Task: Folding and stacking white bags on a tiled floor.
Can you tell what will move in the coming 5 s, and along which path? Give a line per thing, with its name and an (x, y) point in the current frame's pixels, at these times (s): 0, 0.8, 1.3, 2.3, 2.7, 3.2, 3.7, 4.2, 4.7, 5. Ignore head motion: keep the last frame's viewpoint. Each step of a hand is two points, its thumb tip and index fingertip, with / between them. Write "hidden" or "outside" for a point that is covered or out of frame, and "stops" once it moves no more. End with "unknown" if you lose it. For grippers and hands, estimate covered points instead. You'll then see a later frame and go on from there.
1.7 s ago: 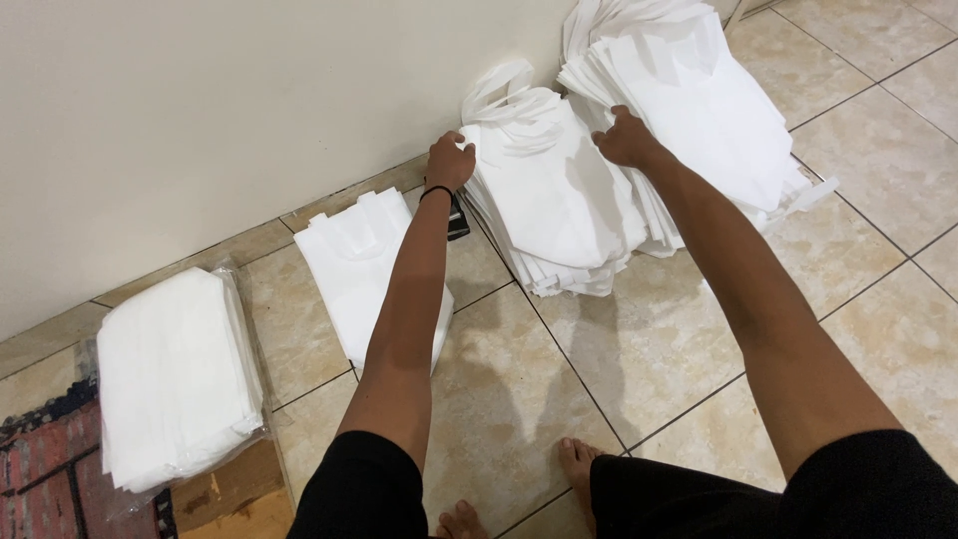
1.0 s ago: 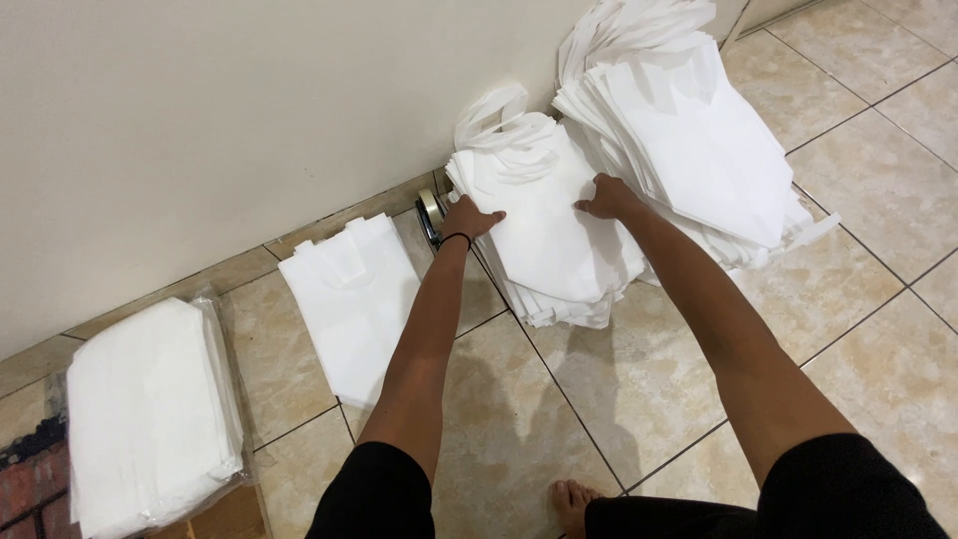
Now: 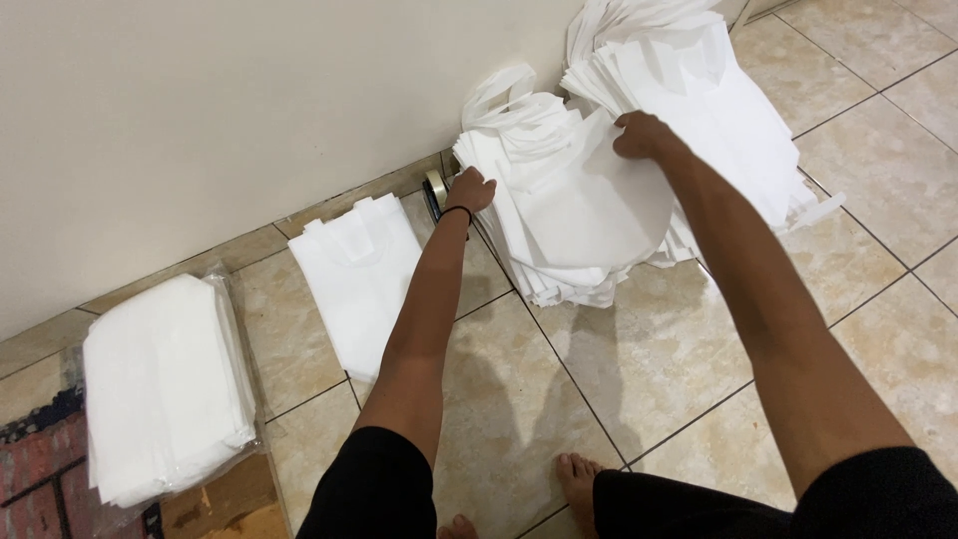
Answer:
bunch of white fabric bags: (576, 195) (557, 124) (581, 66) (440, 105) (395, 116) (297, 149) (312, 189) (364, 282) stops
left hand: (494, 182)/(485, 184) (423, 130)/(434, 149) (479, 139)/(474, 136) (360, 123)/(351, 84) (310, 134)/(300, 98) (205, 176)/(201, 152) (256, 240)/(260, 247) (313, 301)/(315, 302) (317, 292)/(308, 294) (327, 297)/(312, 300)
right hand: (619, 142)/(618, 122) (602, 40)/(594, 21) outside/(641, 17) (520, 36)/(520, 77) (466, 49)/(461, 58) (366, 97)/(362, 89) (369, 160)/(368, 145) (403, 241)/(407, 231) (400, 248)/(417, 239) (401, 261)/(421, 244)

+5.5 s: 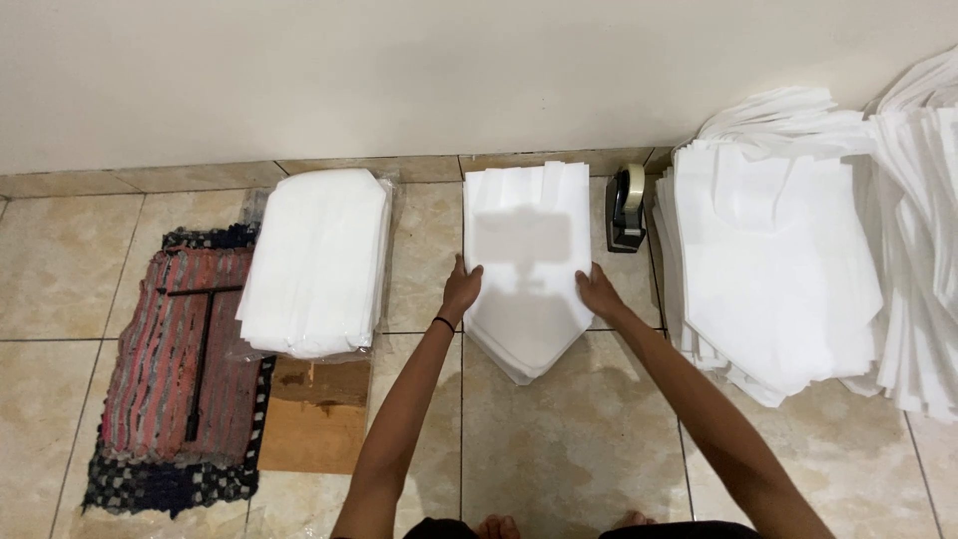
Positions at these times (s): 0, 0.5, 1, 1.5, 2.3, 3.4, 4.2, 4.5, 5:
bunch of white fabric bags: (527, 264) (527, 269) (529, 278) (529, 302) (534, 346) (535, 357) (535, 361) (530, 357) (445, 310)
left hand: (480, 263)/(459, 255) (477, 279)/(462, 259) (480, 286)/(463, 264) (482, 308)/(463, 286) (480, 350)/(467, 327) (484, 322)/(473, 331) (492, 321)/(468, 313) (485, 319)/(469, 306) (397, 287)/(381, 269)
right hand: (579, 266)/(588, 260) (575, 278)/(586, 258) (575, 289)/(589, 267) (577, 311)/(591, 290) (583, 355)/(597, 334) (583, 338)/(597, 333) (579, 318)/(583, 310) (575, 316)/(576, 299) (478, 275)/(498, 257)

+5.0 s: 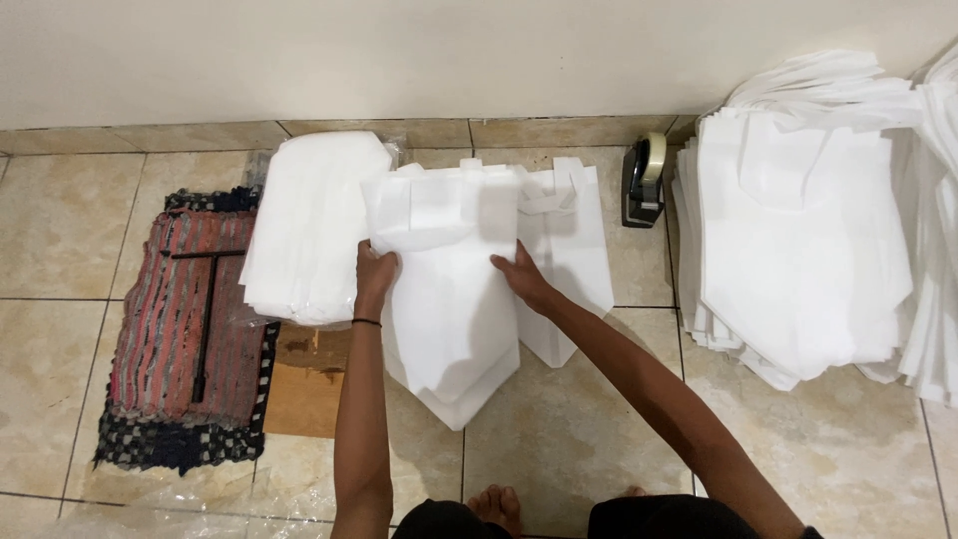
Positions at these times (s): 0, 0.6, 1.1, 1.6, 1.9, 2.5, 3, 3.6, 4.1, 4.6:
bunch of white fabric bags: (448, 287) (465, 301) (460, 292) (453, 256) (451, 241) (450, 249) stops
flat white fabric bag: (566, 252) (566, 252) (582, 249) (580, 255) (590, 223) stops
white fabric bag with handles: hidden hidden hidden hidden hidden (460, 249) (522, 249) (560, 313) (591, 316) (595, 320)
left hand: (400, 261)/(383, 242) (412, 263)/(408, 246) (529, 372)/(520, 305) (478, 346)/(512, 296) (478, 329)/(511, 271) (491, 333)/(491, 294) (450, 300)/(430, 279) (475, 275)/(472, 260) (540, 251)/(525, 234) (547, 275)/(526, 253)
right hand: (484, 252)/(504, 233) (548, 273)/(538, 257) (551, 280)/(560, 252) (548, 277)/(563, 252) (543, 269)/(562, 246) (502, 242)/(531, 234) (545, 301)/(543, 307) (546, 318)/(542, 306) (574, 331)/(584, 296) (571, 318)/(586, 280)

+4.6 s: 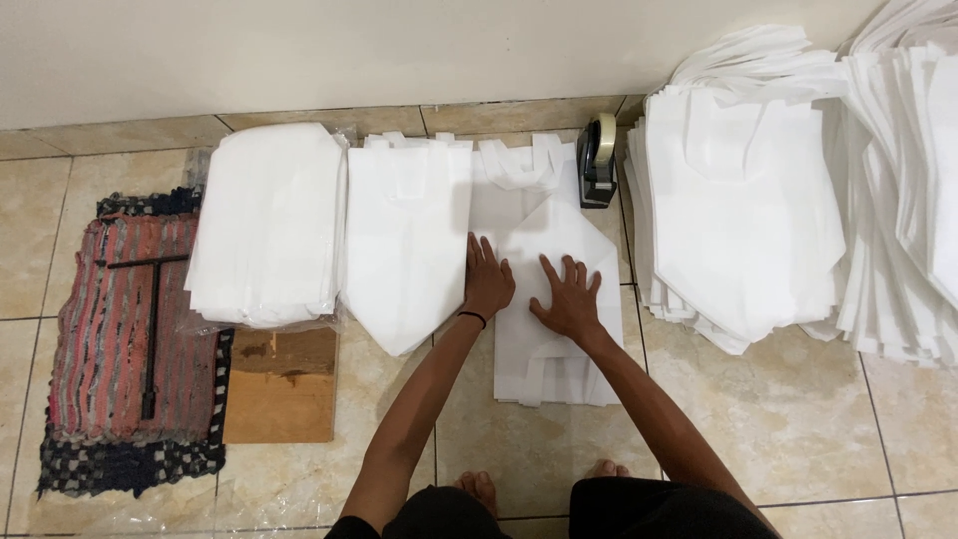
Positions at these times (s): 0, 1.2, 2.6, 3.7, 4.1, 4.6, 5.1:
flat white fabric bag: (527, 180) (518, 154) (537, 167) (552, 299) (556, 302) (547, 396) (547, 396)
white fabric bag with handles: (555, 299) (541, 273) (537, 254) (548, 290) (550, 290) (550, 287) (540, 278)
left hand: (505, 258)/(484, 238) (506, 249)/(500, 224) (496, 260)/(478, 237) (496, 299)/(488, 261) (498, 304)/(495, 270) (505, 320)/(480, 292) (495, 310)/(480, 276)
right hand: (532, 299)/(544, 262) (545, 152)/(554, 149) (565, 250)/(583, 232) (584, 275)/(597, 263) (583, 268)/(606, 266) (597, 290)/(609, 272) (593, 288)/(598, 279)

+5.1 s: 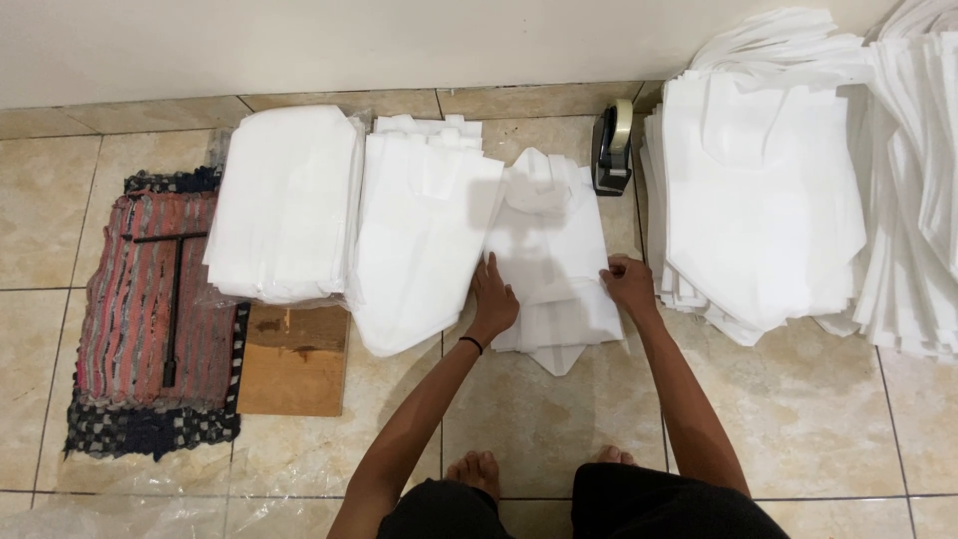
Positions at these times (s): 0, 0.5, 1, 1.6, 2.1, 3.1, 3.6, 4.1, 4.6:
white fabric bag with handles: (548, 255) (543, 248) (555, 313) (555, 313) (555, 313) (554, 321) (567, 307) (570, 316) hidden
white fabric bag with handles: hidden hidden (427, 236) (482, 204) (541, 202) (546, 207) (548, 200) (540, 229) (542, 246)
left hand: (504, 287)/(490, 254) (498, 288)/(493, 259) (465, 289)/(458, 274) (522, 278)/(513, 254) (496, 289)/(488, 261) (524, 299)/(527, 289) (535, 293)/(530, 280) (528, 286)/(521, 277) (528, 357)/(511, 279)
right hand: (602, 270)/(608, 262) (595, 266)/(603, 262) (562, 254)/(576, 236) (522, 210)/(535, 194) (594, 184)/(600, 166) (596, 196)/(596, 188) (593, 208)/(596, 200) (591, 248)/(590, 238) (583, 353)/(603, 271)

